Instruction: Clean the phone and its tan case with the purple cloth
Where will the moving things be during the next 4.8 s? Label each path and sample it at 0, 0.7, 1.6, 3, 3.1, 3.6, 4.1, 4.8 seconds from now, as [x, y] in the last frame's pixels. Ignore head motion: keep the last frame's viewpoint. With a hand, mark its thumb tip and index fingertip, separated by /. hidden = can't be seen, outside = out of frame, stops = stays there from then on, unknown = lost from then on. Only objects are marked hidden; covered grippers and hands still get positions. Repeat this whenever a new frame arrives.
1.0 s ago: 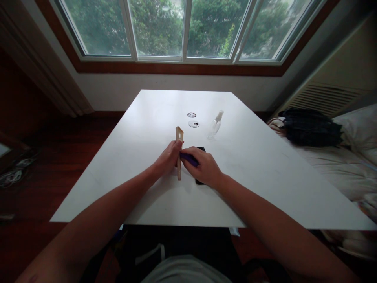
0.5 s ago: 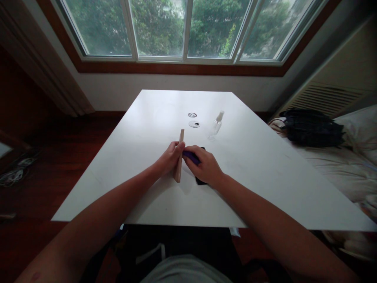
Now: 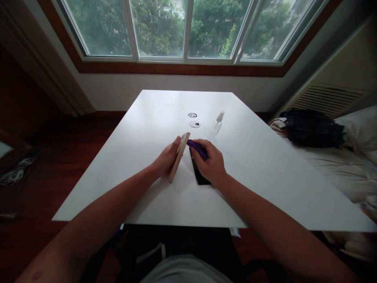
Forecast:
purple cloth: [197, 149] [199, 148] [188, 160] [187, 162] [188, 159] [193, 154] [187, 165] [193, 155]
right hand: [193, 150]/[192, 142] [195, 150]/[193, 141] [185, 163]/[178, 153] [184, 165]/[176, 155] [186, 161]/[178, 152] [190, 157]/[184, 147] [184, 168]/[176, 159] [189, 158]/[183, 148]

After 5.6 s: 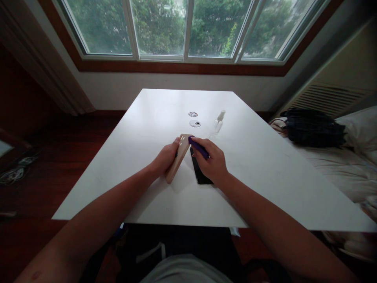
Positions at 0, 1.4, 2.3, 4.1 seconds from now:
purple cloth: [199, 148] [188, 160] [187, 168] [187, 162]
right hand: [195, 150]/[191, 139] [186, 162]/[178, 153] [184, 171]/[175, 162] [185, 164]/[177, 153]

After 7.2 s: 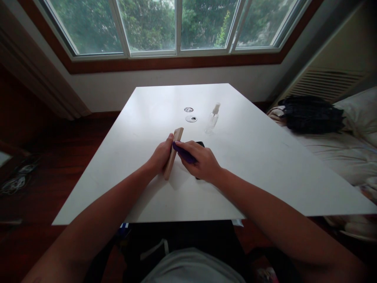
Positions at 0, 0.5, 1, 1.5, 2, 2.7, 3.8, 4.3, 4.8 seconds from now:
tan phone case: hidden hidden [173, 153] [173, 154] [169, 146] [165, 139] [164, 136] [166, 138] [168, 141]
purple cloth: [184, 154] [181, 164] [185, 152] [187, 148] [181, 160] [185, 153] [185, 152] [183, 157] [191, 146]
right hand: [183, 158]/[174, 143] [180, 168]/[169, 156] [184, 154]/[175, 142] [185, 152]/[177, 140] [181, 164]/[170, 154] [179, 155]/[175, 145] [182, 153]/[176, 146] [179, 159]/[173, 151] [187, 146]/[183, 140]

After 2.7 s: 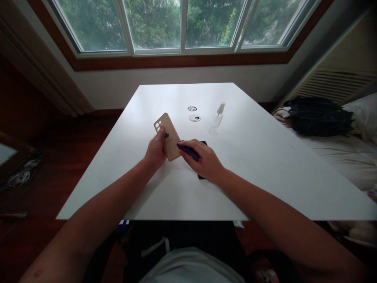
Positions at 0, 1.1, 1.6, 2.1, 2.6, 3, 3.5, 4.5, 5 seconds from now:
tan phone case: [168, 138] [167, 134] [170, 136] [171, 139] [176, 144] [179, 142] [183, 141] [184, 145] [180, 141]
purple cloth: [189, 152] [188, 151] [186, 155] [194, 145] [189, 148] [189, 147] [188, 157] [194, 146] [188, 155]
left hand: [164, 125]/[171, 131] [173, 132]/[177, 129] [175, 135]/[179, 132] [185, 139]/[182, 135] [193, 152]/[188, 143] [178, 137]/[193, 150] [172, 131]/[191, 141] [182, 137]/[192, 158] [174, 132]/[194, 145]
right hand: [183, 154]/[179, 144] [185, 152]/[179, 144] [182, 157]/[177, 149] [190, 145]/[186, 139] [186, 152]/[180, 142] [186, 154]/[180, 139] [182, 159]/[176, 151] [188, 149]/[186, 139] [183, 157]/[176, 149]

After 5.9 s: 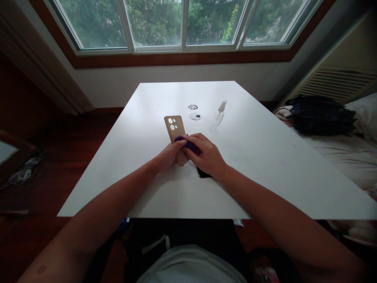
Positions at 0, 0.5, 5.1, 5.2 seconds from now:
tan phone case: [177, 140] [178, 140] [166, 134] [166, 134]
purple cloth: [188, 144] [191, 140] [183, 153] [183, 153]
left hand: [188, 140]/[192, 140] [186, 136]/[187, 139] [162, 126]/[164, 127] [162, 126]/[164, 127]

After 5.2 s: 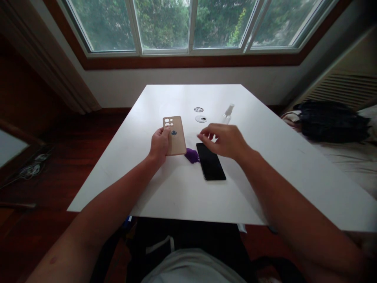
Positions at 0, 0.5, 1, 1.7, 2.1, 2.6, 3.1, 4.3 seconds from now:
tan phone case: [174, 136] [175, 137] [187, 145] [189, 148] [190, 146] [191, 145] [190, 146] [193, 158]
purple cloth: [192, 156] [194, 155] [203, 133] [197, 146] [198, 146] [201, 145] [199, 148] [198, 144]
left hand: [171, 128]/[173, 129] [172, 128]/[173, 131] [186, 135]/[183, 138] [188, 133]/[184, 141] [189, 135]/[184, 141] [192, 139]/[185, 139] [192, 139]/[185, 139] [192, 141]/[188, 142]
right hand: [203, 135]/[204, 134] [193, 154]/[189, 151] [208, 136]/[207, 132] [195, 147]/[193, 141] stops

